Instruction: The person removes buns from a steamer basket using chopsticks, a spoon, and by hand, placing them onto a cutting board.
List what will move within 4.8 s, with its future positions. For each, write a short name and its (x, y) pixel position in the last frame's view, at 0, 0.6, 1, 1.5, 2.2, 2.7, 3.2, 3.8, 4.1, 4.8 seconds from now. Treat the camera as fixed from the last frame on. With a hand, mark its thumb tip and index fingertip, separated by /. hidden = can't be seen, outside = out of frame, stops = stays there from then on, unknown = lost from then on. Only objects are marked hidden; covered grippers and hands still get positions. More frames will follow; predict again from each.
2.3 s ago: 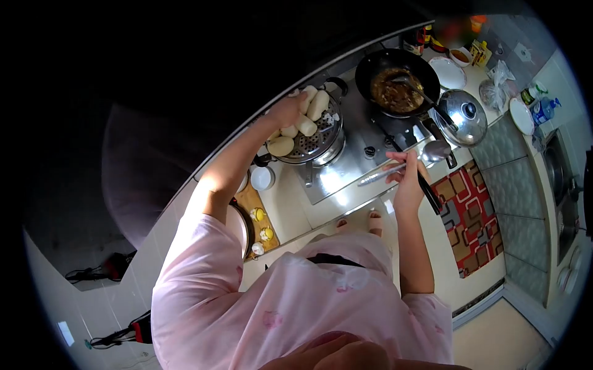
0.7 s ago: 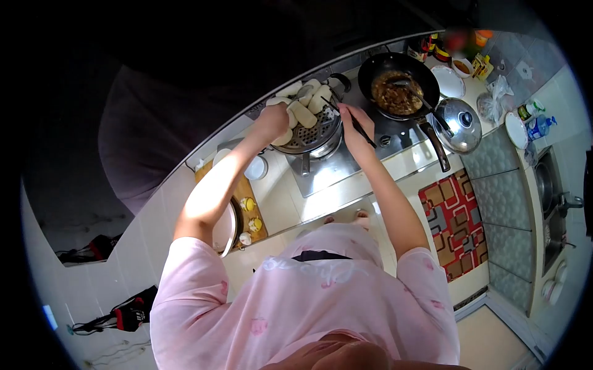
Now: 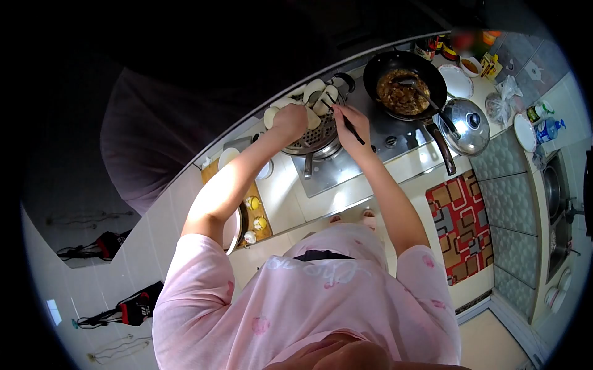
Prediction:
black chopsticks: (348, 124) (377, 125) (361, 125) (246, 163) (206, 167) (197, 166) (310, 138) (358, 117) (359, 108) (244, 161)
metal spoon: (309, 102) (313, 104) hidden hidden (198, 182) (195, 175) hidden hidden hidden hidden
long white bun: (325, 100) (332, 103) (331, 103) (227, 131) (208, 171) (213, 171) stops
long white bun: (313, 90) (313, 90) (313, 90) (313, 90) hidden hidden hidden (319, 101) (280, 120) (216, 160)
left hand: (298, 118)/(298, 120) (299, 123)/(296, 124) (304, 126)/(303, 127) (215, 184)/(220, 172) (199, 190)/(203, 190) (198, 183)/(200, 183) (211, 163)/(217, 156) (288, 107)/(283, 108) (290, 108)/(287, 110) (190, 166)/(196, 164)
right hand: (338, 110)/(335, 106) (376, 111)/(364, 111) (358, 112)/(349, 113) (243, 160)/(241, 152) (201, 165)/(203, 168) (193, 166)/(195, 168) (288, 126)/(293, 126) (351, 108)/(347, 105) (357, 98)/(347, 102) (223, 143)/(222, 145)

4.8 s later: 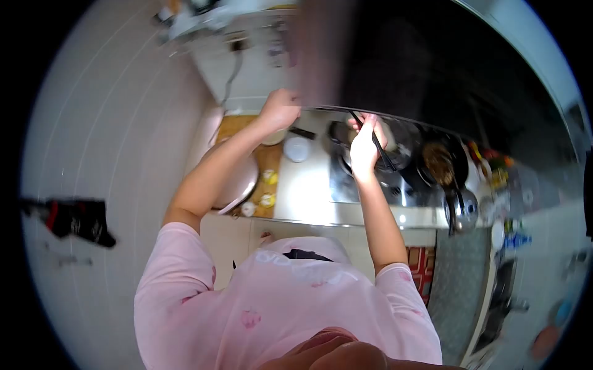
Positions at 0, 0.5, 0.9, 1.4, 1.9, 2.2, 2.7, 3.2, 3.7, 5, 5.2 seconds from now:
black chopsticks: (373, 140) (235, 117) (240, 112) (240, 192) (336, 244) (365, 252) (374, 248) (361, 256) (360, 246) (399, 227) (421, 220)
metal spoon: hidden (215, 117) (226, 118) (238, 148) (332, 204) (356, 214) (365, 212) (352, 222) (352, 208) (393, 167) (421, 161)
metal spatula with black handle: (456, 184) (456, 184) (456, 184) (456, 184) (456, 184) (465, 177) (469, 186) (468, 176) (463, 186) stops
long white bun: (276, 115) (227, 114) (248, 127) stops
left hand: (299, 101)/(300, 104) (211, 126)/(212, 127) (224, 126)/(223, 127) (243, 158)/(247, 166) (332, 209)/(337, 219) (358, 220)/(362, 229) (367, 219)/(370, 226) (356, 232)/(359, 240) (356, 221)/(358, 228) (395, 188)/(397, 200) (417, 173)/(420, 186)
right hand: (372, 114)/(358, 112) (232, 108)/(230, 115) (237, 106)/(235, 113) (239, 195)/(235, 186) (465, 207)/(473, 201) (470, 200)/(470, 187) (475, 198)/(472, 189) (472, 182)/(470, 182) (474, 206)/(472, 199) (459, 206)/(470, 190) (415, 242)/(433, 216)

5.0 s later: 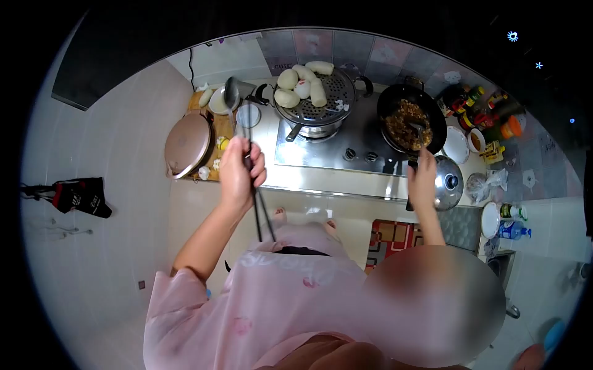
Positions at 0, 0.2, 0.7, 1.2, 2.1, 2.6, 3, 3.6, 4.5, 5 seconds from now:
black chopsticks: (253, 180) (286, 175) (321, 130) (357, 107) (360, 104) (179, 100) (186, 94) (177, 97) hidden hidden
metal spoon: (233, 116) (285, 104) (268, 92) hidden hidden (167, 111) (171, 103) (176, 93) hidden hidden
long white bun: (318, 92) (318, 92) (318, 92) (322, 92) (333, 81) (182, 92) (192, 96) (196, 99) stops
left hand: (241, 137)/(248, 151) (282, 120)/(286, 134) (263, 104)/(268, 113) (292, 110)/(291, 118) (299, 101)/(303, 101) (165, 119)/(170, 119) (180, 109)/(182, 110) (176, 101)/(178, 102) (270, 60)/(266, 63) (276, 61)/(272, 63)
right hand: (407, 171)/(421, 149) (283, 201)/(290, 168) (319, 120)/(315, 111) (362, 104)/(355, 103) (379, 104)/(362, 101) (186, 90)/(184, 95) (187, 86)/(185, 92) (176, 91)/(180, 91) (340, 49)/(347, 48) (362, 63)/(363, 63)

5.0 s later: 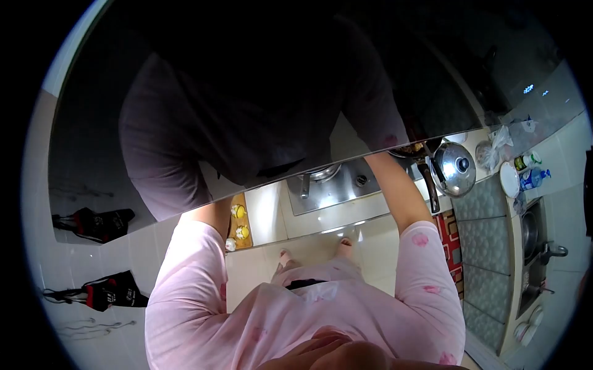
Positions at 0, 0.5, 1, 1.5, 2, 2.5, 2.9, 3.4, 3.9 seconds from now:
black chopsticks: hidden hidden (368, 122) (195, 186) (184, 170) (179, 168) (172, 171) (224, 198) (312, 174)
metal spoon: hidden hidden hidden (166, 184) (163, 258) (161, 252) (160, 243) (180, 202) (247, 154)
long white bun: hidden hidden hidden (170, 181) (186, 181) (190, 179) (190, 179) hidden hidden
left hand: (259, 121)/(256, 124) (264, 117)/(261, 119) (273, 111)/(271, 112) (166, 200)/(171, 197) (164, 271)/(167, 267) (162, 265)/(164, 261) (160, 256)/(163, 252) (174, 219)/(180, 213) (232, 171)/(239, 161)
right hand: (341, 94)/(341, 93) (334, 83)/(334, 83) (365, 112)/(356, 113) (193, 177)/(195, 179) (183, 162)/(184, 168) (177, 163)/(180, 170) (170, 166)/(172, 171) (221, 193)/(223, 186) (309, 168)/(306, 163)

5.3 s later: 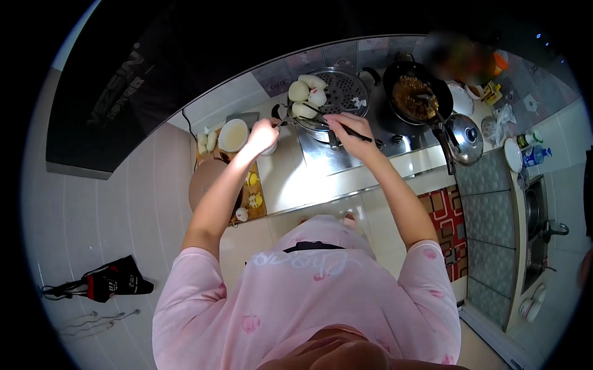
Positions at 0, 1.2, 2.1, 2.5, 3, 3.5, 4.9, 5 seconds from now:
black chopsticks: (341, 125) (335, 125) (334, 123) (336, 124) (340, 128) (349, 134) (379, 119) (380, 119)
metal spoon: (284, 122) (284, 122) (287, 123) (289, 123) (290, 126) (294, 126) (326, 111) (323, 109)
round pale bun: (304, 109) (304, 109) (304, 109) (304, 109) (309, 112) (313, 114) (348, 107) (348, 105)
left hand: (276, 128)/(279, 122) (274, 128)/(279, 121) (275, 132)/(281, 125) (279, 134)/(284, 127) (281, 138)/(285, 130) (288, 142)/(289, 132) (311, 125)/(314, 119) (310, 125)/(313, 118)
right hand: (333, 121)/(330, 117) (330, 117)/(332, 118) (329, 116)/(333, 118) (333, 117)/(334, 119) (340, 119)/(337, 118) (348, 126)/(343, 124) (404, 116)/(389, 116) (404, 118)/(390, 117)

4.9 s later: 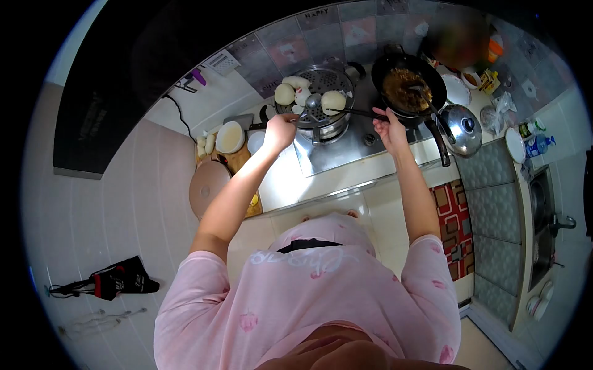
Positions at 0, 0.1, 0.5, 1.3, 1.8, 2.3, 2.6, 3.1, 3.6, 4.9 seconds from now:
black chopsticks: (363, 113) (365, 112) (365, 110) (371, 101) (366, 92) (347, 84) (331, 88) (311, 80) (323, 70) (333, 56)
metal spoon: (307, 108) (305, 106) (314, 120) (322, 116) hidden hidden hidden (267, 87) (272, 81) (277, 80)
round pale bun: (334, 103) (334, 101) (336, 97) (341, 94) (340, 84) (324, 85) (319, 84) (322, 85) stops
left hand: (292, 123)/(296, 117) (291, 123)/(295, 116) (302, 130)/(307, 128) (313, 110)/(314, 114) (312, 94)/(315, 96) (301, 94)/(300, 94) (299, 88)/(296, 86) (256, 88)/(257, 88) (258, 87)/(259, 87) (267, 79)/(269, 81)
right hand: (389, 108)/(374, 109) (390, 110)/(375, 110) (390, 108)/(376, 108) (389, 95)/(378, 96) (392, 98)/(380, 95) (347, 75)/(341, 81) (330, 80)/(331, 84) (305, 73)/(305, 74) (323, 60)/(318, 66) (331, 47)/(327, 55)

